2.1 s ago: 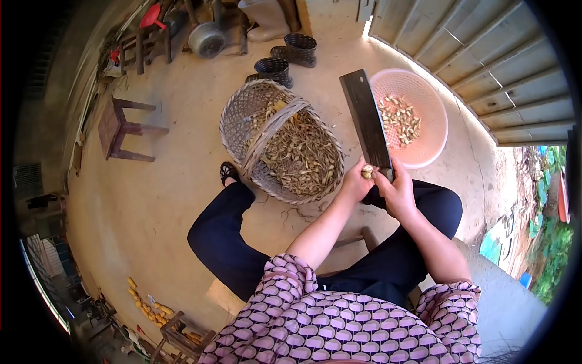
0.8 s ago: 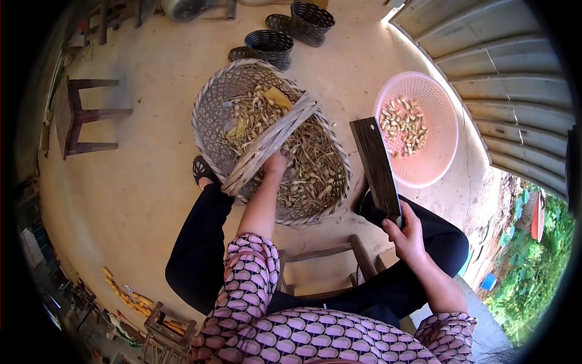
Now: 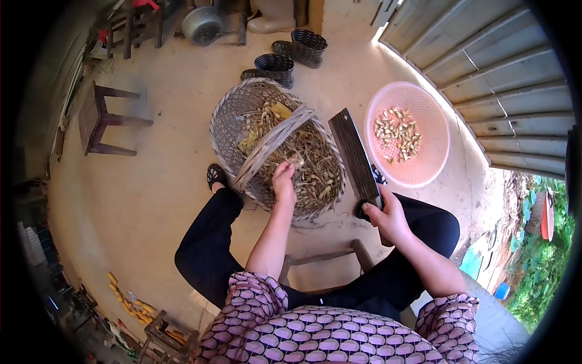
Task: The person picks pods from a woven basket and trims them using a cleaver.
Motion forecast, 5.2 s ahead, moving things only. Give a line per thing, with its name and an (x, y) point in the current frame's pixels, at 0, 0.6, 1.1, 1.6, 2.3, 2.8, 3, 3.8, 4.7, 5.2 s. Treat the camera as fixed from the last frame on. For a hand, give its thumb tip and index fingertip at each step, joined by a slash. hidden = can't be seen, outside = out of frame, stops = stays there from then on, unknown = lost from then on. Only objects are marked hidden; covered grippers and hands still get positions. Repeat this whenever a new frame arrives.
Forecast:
cleaver: (356, 160) (320, 187) (321, 183) (319, 182) (295, 232) (296, 234) (297, 234) (316, 182) (297, 227) (299, 221)
small pale pod: (295, 162) (311, 224) (329, 227) (327, 222) hidden hidden hidden (287, 213) (281, 201) (294, 213)
left hand: (291, 164)/(294, 159) (293, 223)/(297, 216) (336, 239)/(328, 205) (329, 228)/(323, 214) (274, 203)/(272, 198) (271, 207)/(274, 208) (272, 208)/(274, 208) (293, 220)/(284, 208) (271, 205)/(276, 202) (266, 206)/(264, 204)
right hand: (364, 207)/(367, 191) (327, 221)/(330, 208) (326, 217)/(331, 205) (325, 213)/(328, 205) (345, 242)/(337, 230) (343, 242)/(334, 232) (343, 242)/(334, 232) (339, 224)/(341, 205) (343, 239)/(334, 228) (344, 235)/(336, 225)

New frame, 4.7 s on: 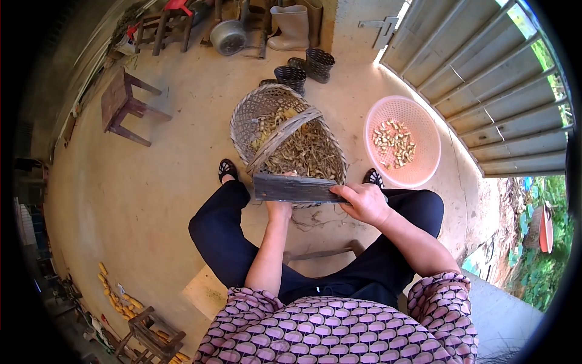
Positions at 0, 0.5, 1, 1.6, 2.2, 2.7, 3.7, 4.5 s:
cleaver: (304, 188) (306, 185) (324, 155) (326, 154) (329, 154) (309, 173) (323, 168) (318, 154)
small pale pod: (291, 174) (302, 182) (314, 191) (329, 195) (307, 186) (289, 187) (273, 183) (326, 194)
left hand: (282, 176)/(286, 175) (278, 176)/(276, 174) (315, 197)/(307, 187) (329, 200)/(329, 190) (302, 184)/(303, 180) (283, 185)/(284, 184) (266, 186)/(270, 185) (322, 193)/(321, 193)
right hand: (343, 203)/(336, 189) (344, 202)/(338, 188) (333, 196)/(336, 179) (337, 192)/(337, 181) (337, 193)/(337, 178) (335, 204)/(333, 188) (348, 195)/(347, 184) (336, 195)/(335, 176)

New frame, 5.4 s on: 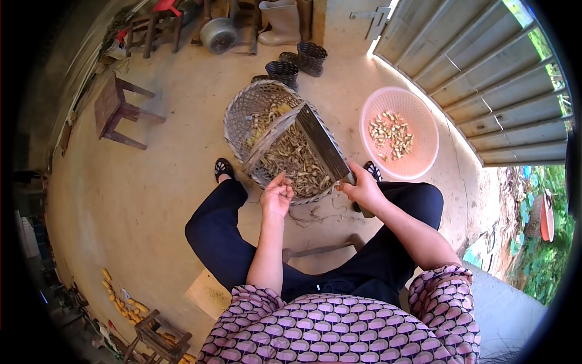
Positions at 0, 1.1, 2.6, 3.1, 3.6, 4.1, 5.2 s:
cleaver: (325, 149) (346, 149) (313, 149) (310, 147) (298, 162) (289, 187) (293, 190)
small pale pod: hidden (294, 173) (287, 184) (308, 184) (317, 193) (279, 173) hidden
left hand: (283, 185)/(284, 172) (295, 172)/(296, 170) (276, 181)/(275, 183) (292, 184)/(278, 174) (314, 197)/(314, 190) (278, 176)/(278, 175) (269, 178)/(277, 175)
right hand: (341, 185)/(340, 170) (356, 183)/(357, 172) (315, 185)/(322, 168) (319, 187)/(320, 169) (322, 196)/(320, 173) (326, 201)/(321, 186) (333, 201)/(323, 188)

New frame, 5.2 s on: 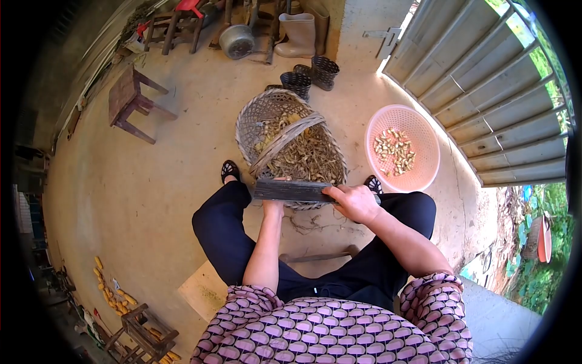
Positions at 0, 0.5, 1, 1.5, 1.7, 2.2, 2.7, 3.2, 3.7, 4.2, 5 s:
cleaver: (299, 191) (320, 166) (305, 184) (301, 189) (327, 170) (325, 160) (352, 158) (351, 159) (339, 157) (336, 169) (340, 157)
small pale pod: hidden (286, 180) (283, 188) (288, 178) (276, 180) (293, 191) hidden hidden hidden hidden hidden
left hand: (276, 180)/(284, 178) (288, 183)/(287, 179) (282, 182)/(280, 185) (280, 180)/(280, 184) (278, 182)/(273, 182) (283, 179)/(290, 182) (308, 178)/(310, 181) (324, 187)/(320, 180) (296, 178)/(294, 178) (282, 182)/(277, 166) (296, 174)/(295, 173)
right hand: (336, 205)/(328, 191) (345, 191)/(345, 179) (335, 203)/(332, 189) (336, 203)/(332, 191) (347, 194)/(346, 181) (342, 191)/(345, 175) (364, 191)/(367, 179) (363, 190)/(367, 180) (354, 190)/(357, 177) (354, 201)/(357, 186) (355, 189)/(358, 179)

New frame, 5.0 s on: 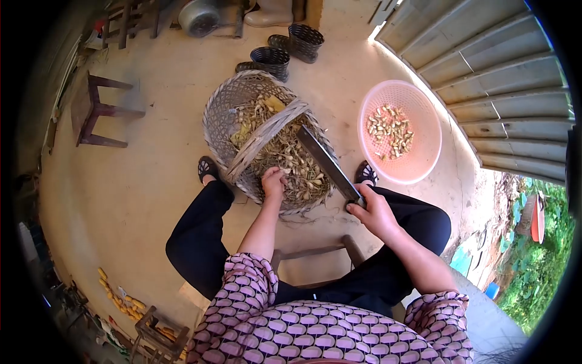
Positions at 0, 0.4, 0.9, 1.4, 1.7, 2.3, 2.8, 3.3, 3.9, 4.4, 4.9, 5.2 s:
cleaver: (331, 166) (323, 171) (307, 180) (318, 171) (317, 169) (311, 172) (334, 164) (356, 167) (361, 165) (355, 167) (296, 208) (293, 225)
small pale pod: (285, 171) (285, 190) (310, 217) (319, 214) (317, 212) (315, 214) hidden hidden hidden hidden hidden hidden
small pale pod: hidden hidden hidden hidden hidden hidden hidden hidden hidden (303, 182) (281, 199) hidden
left hand: (280, 170)/(278, 169) (278, 190)/(278, 186) (303, 219)/(301, 214) (289, 210)/(286, 199) (311, 217)/(308, 205) (309, 215)/(306, 204) (273, 195)/(272, 192) (290, 219)/(292, 220) (312, 184)/(315, 180) (302, 183)/(302, 180) (281, 205)/(282, 186) (268, 200)/(273, 199)
right hand: (350, 207)/(353, 191) (338, 216)/(340, 197) (315, 221)/(317, 202) (323, 215)/(324, 192) (323, 213)/(324, 191) (321, 216)/(323, 197) (334, 205)/(338, 190) (353, 204)/(357, 190) (358, 203)/(362, 190) (353, 206)/(357, 190) (341, 232)/(335, 216) (342, 239)/(330, 228)

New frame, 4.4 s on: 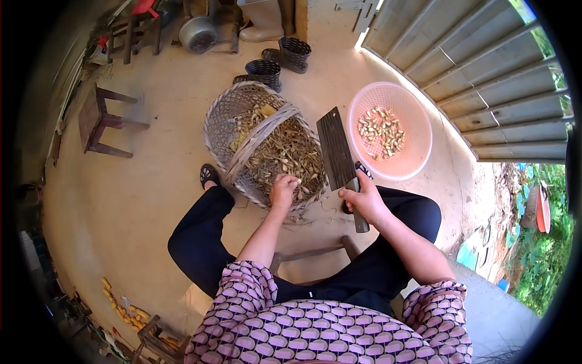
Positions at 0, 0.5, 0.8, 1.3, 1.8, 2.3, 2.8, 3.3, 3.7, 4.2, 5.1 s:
cleaver: (339, 157) (284, 193) (283, 211) (283, 206) (285, 205) (297, 172) (286, 195) (282, 202) (306, 168) (328, 157) (324, 158)
small pale pod: (297, 181) (274, 191) hidden hidden hidden (262, 192) (264, 196) (261, 197) (259, 198) hidden hidden
left hand: (296, 182)/(296, 180) (273, 196)/(274, 179) (261, 193)/(267, 193) (256, 188)/(260, 183) (255, 190)/(257, 187) (258, 192)/(259, 180) (260, 187)/(261, 190) (250, 188)/(255, 192) (254, 201)/(255, 189) (275, 171)/(277, 170) (270, 167)/(271, 161)
right hand: (340, 193)/(343, 179) (328, 217)/(321, 200) (330, 224)/(317, 212) (331, 220)/(317, 208) (333, 217)/(319, 205) (328, 205)/(326, 187) (325, 216)/(317, 199) (325, 215)/(316, 203) (333, 202)/(334, 183) (343, 197)/(343, 181) (341, 199)/(342, 184)

